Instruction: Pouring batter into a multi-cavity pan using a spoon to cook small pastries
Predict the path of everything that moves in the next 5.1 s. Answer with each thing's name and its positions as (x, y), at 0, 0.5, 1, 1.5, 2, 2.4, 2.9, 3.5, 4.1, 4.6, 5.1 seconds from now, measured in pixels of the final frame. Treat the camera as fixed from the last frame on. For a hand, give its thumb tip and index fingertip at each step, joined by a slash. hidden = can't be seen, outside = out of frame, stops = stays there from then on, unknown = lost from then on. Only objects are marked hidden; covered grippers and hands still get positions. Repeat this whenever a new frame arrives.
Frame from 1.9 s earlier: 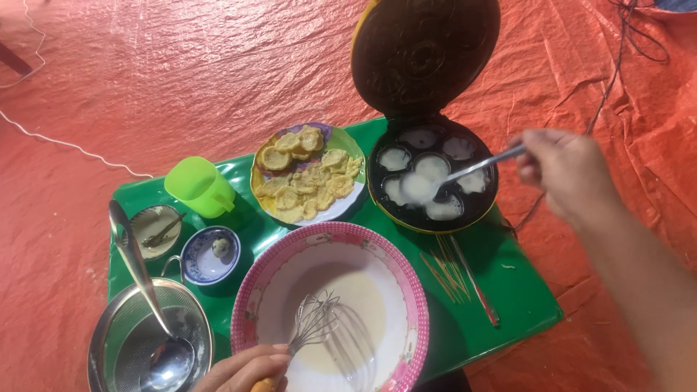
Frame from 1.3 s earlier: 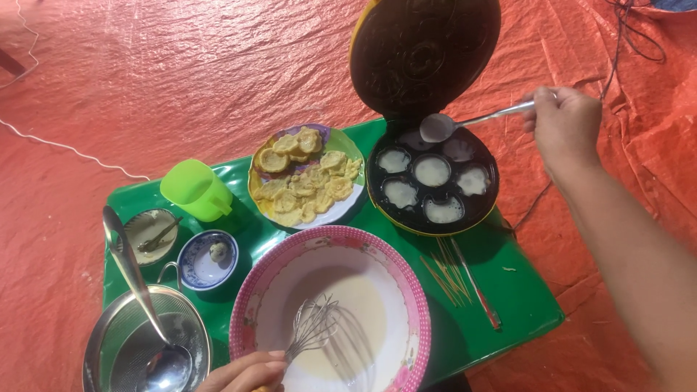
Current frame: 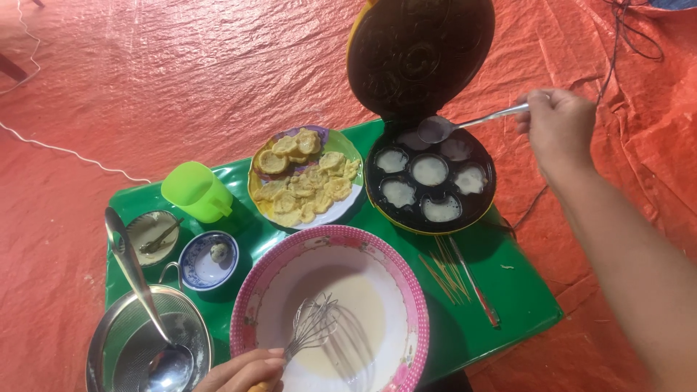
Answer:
small long-handled metal spoon: (484, 119) (470, 118) (508, 157) (518, 190) (513, 195) (504, 201) (369, 256) (399, 290) (467, 229) (517, 136) (507, 129)
wire whisk with orange handle: (290, 351) (289, 351) (290, 350) (293, 348) (294, 352) (285, 355) (278, 357) (285, 358) (302, 356) stops
left hand: (281, 379)/(281, 359) (286, 380)/(278, 360) (287, 385)/(280, 359) (290, 383)/(284, 358) (289, 387)/(285, 360) (278, 388)/(281, 366) outside/(275, 367) outside/(278, 368) (297, 384)/(296, 367) (298, 378)/(297, 364) (293, 381)/(294, 363)
right hand: (534, 97)/(518, 99) (520, 101)/(509, 99) (571, 131)/(560, 139) (580, 172)/(564, 175) (571, 205)/(554, 199) (599, 191)/(577, 193) (398, 252)/(387, 249) (436, 246)/(421, 258) (528, 196)/(512, 206) (582, 113)/(565, 117) (544, 126)/(539, 123)

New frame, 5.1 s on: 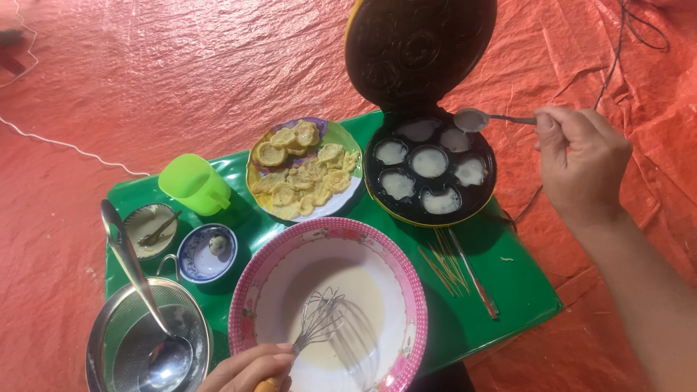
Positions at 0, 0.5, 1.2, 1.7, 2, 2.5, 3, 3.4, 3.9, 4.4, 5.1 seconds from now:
small long-handled metal spoon: (507, 119) (503, 141) (389, 268) (402, 282) (443, 232) (532, 149) (537, 141) (539, 152) (385, 251) (393, 285) (441, 174)
wire whisk with orange handle: (298, 345) (290, 346) (289, 346) (292, 348) (295, 348) (299, 348) (299, 347) (297, 348) (288, 353) (283, 356) (296, 353)
left hand: (290, 372)/(290, 355) (281, 380)/(287, 355) (282, 383)/(283, 356) (288, 387)/(289, 353) (287, 380)/(291, 358) (293, 376)/(295, 359) (293, 373)/(295, 357) (290, 378)/(290, 358) outside/(285, 362) outside/(279, 367) (298, 387)/(295, 368)
right hand: (545, 114)/(540, 112) (581, 111)/(569, 121) (415, 233)/(406, 244) (440, 231)/(427, 243) (499, 189)/(483, 199) (606, 112)/(590, 124) (602, 113)/(583, 122) (615, 125)/(596, 133) (427, 236)/(414, 231) (413, 237)/(406, 254) (499, 135)/(487, 144)

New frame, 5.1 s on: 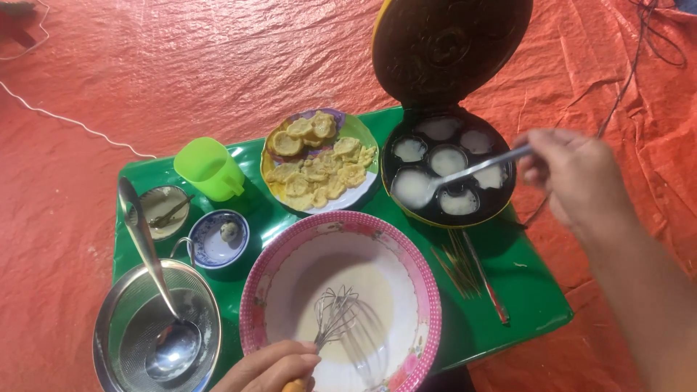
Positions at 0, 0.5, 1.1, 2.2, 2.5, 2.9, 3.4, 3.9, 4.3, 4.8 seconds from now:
small long-handled metal spoon: (466, 172) (473, 122) (478, 121) (484, 162) (464, 187) (470, 199) (381, 243) (401, 279) (429, 276) (534, 184)
wire whisk with orange handle: (318, 342) (322, 336) (322, 335) (321, 338) (321, 341) (299, 342) (296, 355) (296, 369) (315, 368) (348, 360)
left hand: (319, 376)/(317, 356) (313, 372)/(319, 351) (315, 369)/(317, 349) (313, 377)/(320, 352) (312, 376)/(319, 357) (290, 380)/(289, 357) outside/(282, 378) outside/(287, 389) outside/(309, 385) outside/(343, 378)
right hand: (531, 135)/(517, 144) (532, 96)/(515, 101) (534, 95)/(516, 103) (552, 151)/(536, 149) (511, 214)/(502, 203) (555, 186)/(538, 189) (415, 236)/(407, 234) (429, 233)/(422, 248) (481, 227)/(464, 241) (620, 151)/(594, 164)

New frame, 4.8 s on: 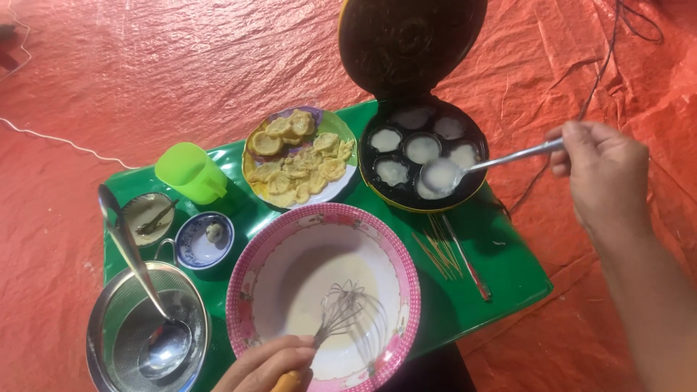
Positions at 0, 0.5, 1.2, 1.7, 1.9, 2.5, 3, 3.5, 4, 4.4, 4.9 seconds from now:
small long-handled metal spoon: (497, 161) (492, 150) (494, 160) (501, 161) (453, 191) (357, 232) (385, 256) (457, 203) (478, 144) (439, 130) (434, 138)
wire whisk with orange handle: (320, 335) (321, 334) (316, 335) (297, 335) (286, 334) (272, 342) (283, 339) (301, 331) (304, 322) (300, 325) (295, 329)
left hand: (311, 369)/(315, 352) (314, 364)/(309, 352) (306, 375)/(307, 353) (292, 374)/(290, 358) (280, 381)/(279, 351) outside/(265, 356) (275, 385)/(275, 354) (292, 365)/(297, 345) (298, 358)/(304, 338) (294, 361)/(296, 343) (290, 364)/(291, 348)
right hand: (570, 122)/(548, 137) (561, 118)/(539, 131) (552, 159)/(539, 160) (584, 144)/(563, 152) (530, 158)/(513, 165) (386, 210)/(381, 210) (425, 209)/(415, 227) (519, 163)/(507, 172) (548, 110)/(529, 121) (496, 100)/(481, 111) (490, 125)/(481, 131)

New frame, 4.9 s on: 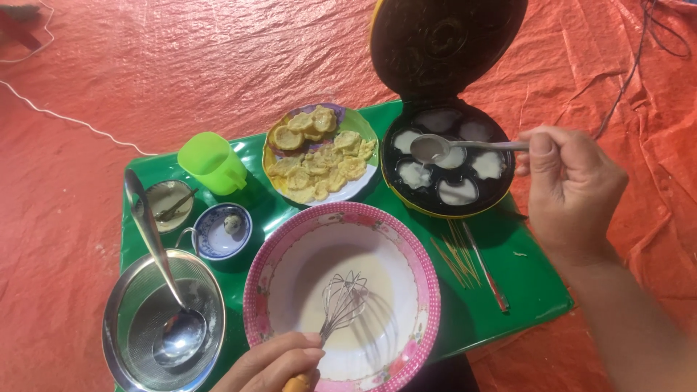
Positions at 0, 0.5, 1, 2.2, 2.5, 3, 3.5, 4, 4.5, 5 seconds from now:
small long-handled metal spoon: (475, 145) (459, 151) (464, 151) (386, 237) (401, 259) (420, 275) (503, 169) (493, 144) (485, 141) (465, 145)
wire whisk with orange handle: (326, 331) (317, 336) (317, 342) (302, 345) (307, 340) (314, 330) (334, 324) (328, 318) (325, 317) (320, 326)
left hand: (319, 367)/(321, 350) (314, 376)/(315, 355) (310, 386)/(310, 362) outside/(298, 361) (300, 389)/(299, 358) (307, 371)/(307, 348) (329, 366)/(331, 343) (323, 359)/(327, 335) (319, 356)/(320, 336) (312, 366)/(316, 345)
right hand: (539, 135)/(526, 140) (505, 153)/(493, 149) (525, 148)/(510, 153) (419, 221)/(412, 221) (431, 222)/(423, 231) (462, 227)/(449, 244) (576, 134)/(559, 142) (566, 112)/(544, 125) (551, 111)/(536, 121) (514, 139)/(502, 137)

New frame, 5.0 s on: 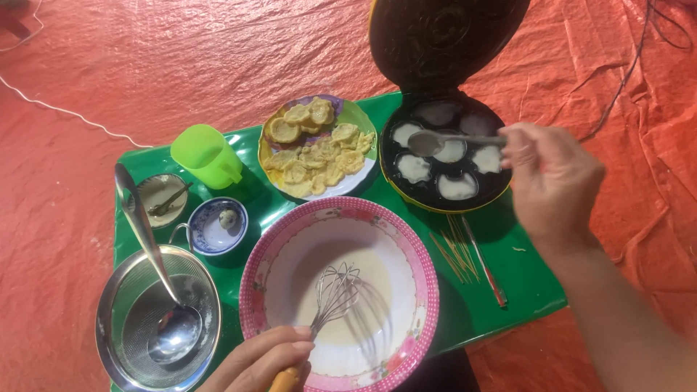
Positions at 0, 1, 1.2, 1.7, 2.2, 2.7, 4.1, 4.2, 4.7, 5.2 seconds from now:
small long-handled metal spoon: (466, 138) (409, 279) (420, 265) (533, 123) (520, 111) (515, 121) (412, 265) (422, 263) (549, 136) (563, 113)
wire whisk with orange handle: (316, 324) (314, 327) (316, 324) (335, 322) (329, 326) (329, 328) (298, 338) (305, 336) (325, 333) (333, 326)
left hand: (308, 365)/(312, 345) (302, 371)/(307, 345) (308, 358)/(309, 338) (326, 354)/(330, 336) (321, 357)/(326, 342) (323, 359)/(328, 345) (292, 382)/(291, 356) (296, 377)/(298, 356) (318, 368)/(316, 350) (327, 359)/(326, 345)
right hand: (517, 132)/(505, 130) (437, 236)/(431, 246) (466, 215)/(451, 227) (619, 94)/(602, 104) (577, 99)/(565, 101) (562, 121)/(551, 118) (448, 208)/(436, 226) (467, 208)/(456, 226) (638, 113)/(619, 119) (645, 95)/(623, 98)

